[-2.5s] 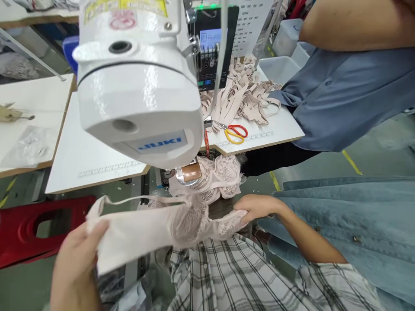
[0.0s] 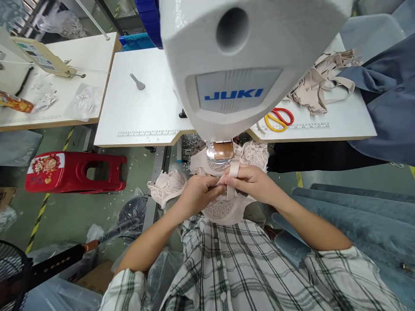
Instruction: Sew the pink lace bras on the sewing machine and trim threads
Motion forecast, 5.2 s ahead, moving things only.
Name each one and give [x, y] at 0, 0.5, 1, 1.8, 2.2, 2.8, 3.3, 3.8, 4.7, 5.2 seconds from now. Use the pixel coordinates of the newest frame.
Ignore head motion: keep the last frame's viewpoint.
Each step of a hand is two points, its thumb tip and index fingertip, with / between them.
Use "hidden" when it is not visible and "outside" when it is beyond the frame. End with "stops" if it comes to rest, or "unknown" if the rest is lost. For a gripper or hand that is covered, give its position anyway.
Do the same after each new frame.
pink lace bra: [224, 206] [251, 189] [259, 192] [257, 192] [257, 192] [248, 195] [245, 196] [243, 194] [240, 195] [232, 206]
pink bra strap: [233, 175] [265, 167] [264, 148] [254, 156] [256, 155] [265, 159] [249, 166] [245, 168] [260, 163] [231, 174]
left hand: [224, 187]/[214, 197] [250, 168]/[234, 180] [263, 169]/[244, 179] [259, 169]/[243, 179] [261, 171]/[245, 180] [252, 173]/[236, 183] [251, 173]/[236, 184] [248, 172]/[235, 183] [240, 178]/[221, 187] [229, 188]/[217, 194]
right hand: [222, 181]/[217, 187] [273, 157]/[260, 162] [260, 159]/[254, 156] [252, 161]/[256, 165] [250, 161]/[255, 166] [276, 155]/[272, 162] [242, 165]/[241, 163] [232, 159]/[241, 161] [265, 167]/[258, 172] [226, 181]/[222, 187]

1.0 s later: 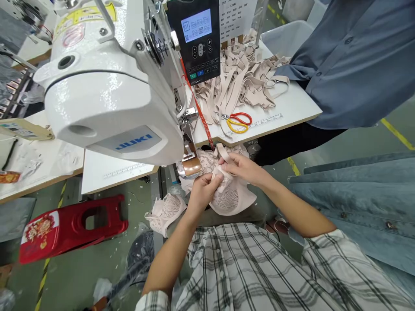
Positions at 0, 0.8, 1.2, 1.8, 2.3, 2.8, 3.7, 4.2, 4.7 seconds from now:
pink lace bra: [230, 195] [228, 196] [228, 196] [220, 201] [217, 203] [215, 202] [213, 204] [203, 216] [198, 194]
pink bra strap: [222, 155] [217, 165] [218, 163] [223, 166] [213, 175] [210, 178] [219, 170] [197, 188] [200, 164]
left hand: [225, 174]/[216, 187] [223, 175]/[216, 187] [225, 176]/[217, 188] [217, 180]/[210, 193] [214, 182]/[210, 194] [212, 181]/[209, 193] [208, 188]/[197, 201] [200, 200]/[192, 209] [184, 184]/[192, 175]
right hand: [221, 166]/[219, 164] [216, 169]/[223, 172] [213, 170]/[222, 173] [226, 161]/[228, 167] [206, 176]/[207, 174] [197, 173]/[205, 173] [219, 174]/[221, 178] [188, 196]/[192, 202] [195, 156]/[194, 162]

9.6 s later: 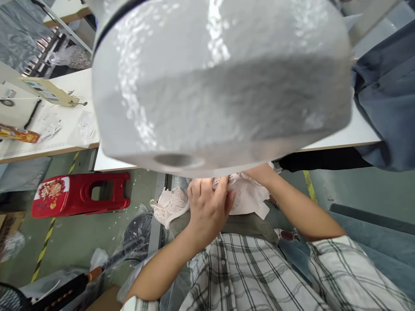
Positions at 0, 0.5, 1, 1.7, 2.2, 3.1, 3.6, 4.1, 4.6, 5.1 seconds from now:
pink lace bra: [239, 195] [241, 195] [229, 194] [226, 194] [227, 196] [208, 234] [206, 212] [197, 219] [213, 218] [216, 220]
pink bra strap: hidden hidden hidden hidden hidden [159, 195] [185, 208] [200, 215] [209, 214] [213, 217]
left hand: [231, 190]/[227, 171] [232, 189]/[228, 171] [197, 178]/[203, 177] [192, 172]/[197, 176] [192, 172]/[199, 178] [108, 186]/[110, 203] unknown

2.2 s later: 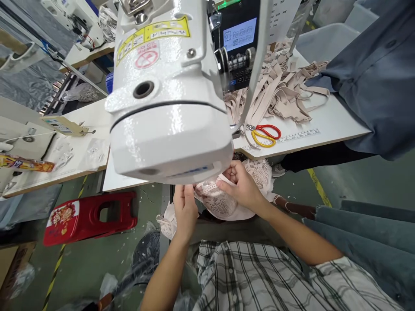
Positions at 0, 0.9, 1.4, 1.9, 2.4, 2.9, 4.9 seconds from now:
pink lace bra: [222, 200] [207, 237] [207, 219] [199, 227] [213, 224] [217, 226] [195, 223]
pink bra strap: hidden [160, 204] [185, 215] [202, 222] [209, 220] [214, 223] [217, 209]
left hand: [189, 182]/[196, 187] [118, 200]/[120, 214] unknown
right hand: [218, 183]/[224, 171] [230, 226]/[235, 231] [239, 210]/[240, 204] [205, 224]/[207, 219] [209, 216]/[211, 220] [212, 221]/[217, 225] [228, 212]/[224, 214]

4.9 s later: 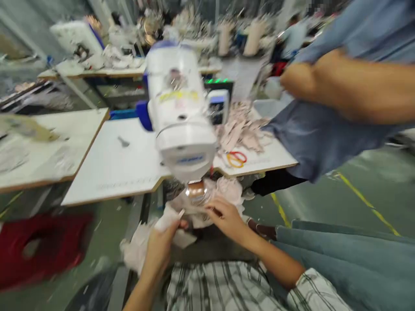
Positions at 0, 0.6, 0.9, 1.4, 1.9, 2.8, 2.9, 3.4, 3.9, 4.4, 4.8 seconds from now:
pink lace bra: [178, 223] [178, 215] [182, 214] [183, 210] [184, 208] [192, 210] [192, 209] [194, 209] [193, 197] stops
pink bra strap: [198, 210] [194, 216] [200, 217] [201, 214] [204, 209] [209, 213] [208, 212] [217, 210] hidden hidden hidden
left hand: [184, 209]/[186, 216] [190, 219]/[193, 217] [196, 221]/[197, 221] [197, 217]/[197, 216] [197, 212]/[196, 215] [204, 215]/[201, 220] [203, 213]/[200, 217] [171, 220]/[184, 205] [198, 216]/[197, 194] [195, 206]/[199, 192] [198, 203]/[200, 187]
right hand: [207, 210]/[204, 212] [192, 216]/[192, 218] [197, 217]/[197, 222] [199, 216]/[200, 221] [204, 208]/[202, 208] [203, 216]/[202, 221] [202, 215]/[201, 219] [204, 207]/[202, 209] [204, 188]/[210, 187] [201, 186]/[198, 186] [202, 184]/[201, 188]

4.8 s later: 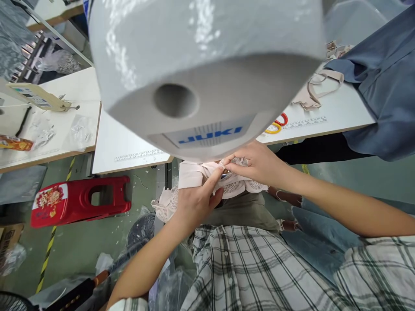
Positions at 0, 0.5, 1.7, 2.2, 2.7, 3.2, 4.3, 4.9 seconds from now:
pink lace bra: [215, 178] [213, 178] [216, 177] [219, 179] [217, 177] [217, 177] [256, 188] [256, 188]
left hand: [218, 185]/[221, 166] [214, 189]/[222, 171] [219, 181]/[216, 165] [222, 179]/[215, 163] [221, 181]/[216, 163] [223, 185]/[204, 161] [232, 176]/[203, 159] [229, 179]/[209, 161]
right hand: [225, 164]/[222, 167] [235, 165]/[222, 169] unknown

